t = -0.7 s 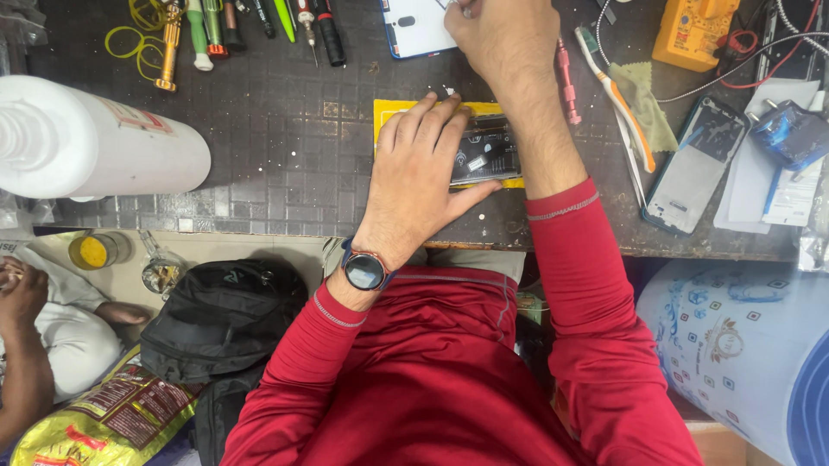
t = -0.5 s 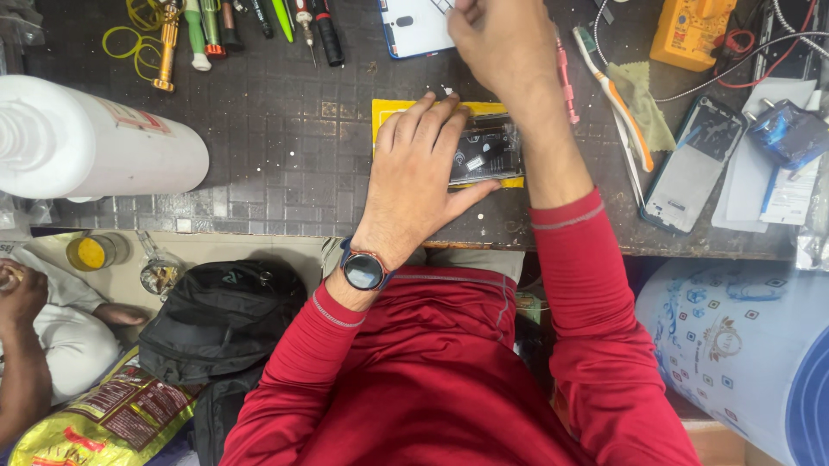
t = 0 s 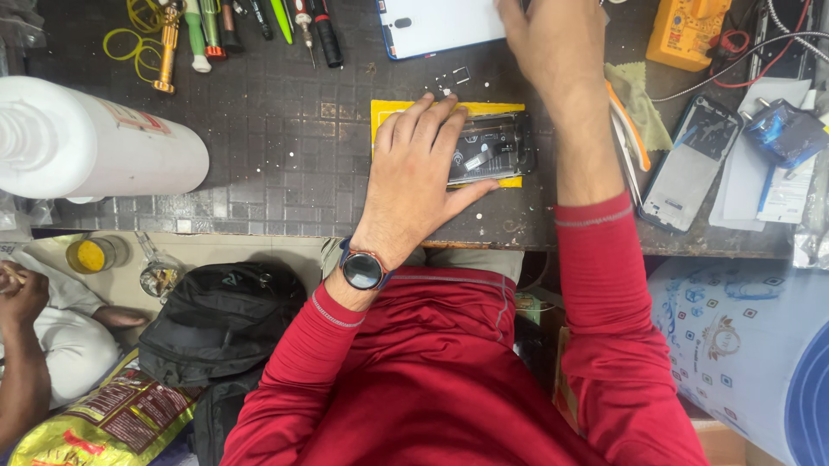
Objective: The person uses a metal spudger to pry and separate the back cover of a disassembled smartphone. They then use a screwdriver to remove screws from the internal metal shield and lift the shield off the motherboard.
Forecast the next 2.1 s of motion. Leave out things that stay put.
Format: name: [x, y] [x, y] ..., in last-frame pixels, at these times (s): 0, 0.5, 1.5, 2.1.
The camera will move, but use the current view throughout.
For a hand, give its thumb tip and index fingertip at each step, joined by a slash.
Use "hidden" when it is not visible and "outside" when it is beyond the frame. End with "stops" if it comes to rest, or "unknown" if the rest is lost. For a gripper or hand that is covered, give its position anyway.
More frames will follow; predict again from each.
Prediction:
left hand: [494, 185]/[458, 113] [492, 185]/[457, 112] [411, 34]/outside [431, 32]/outside

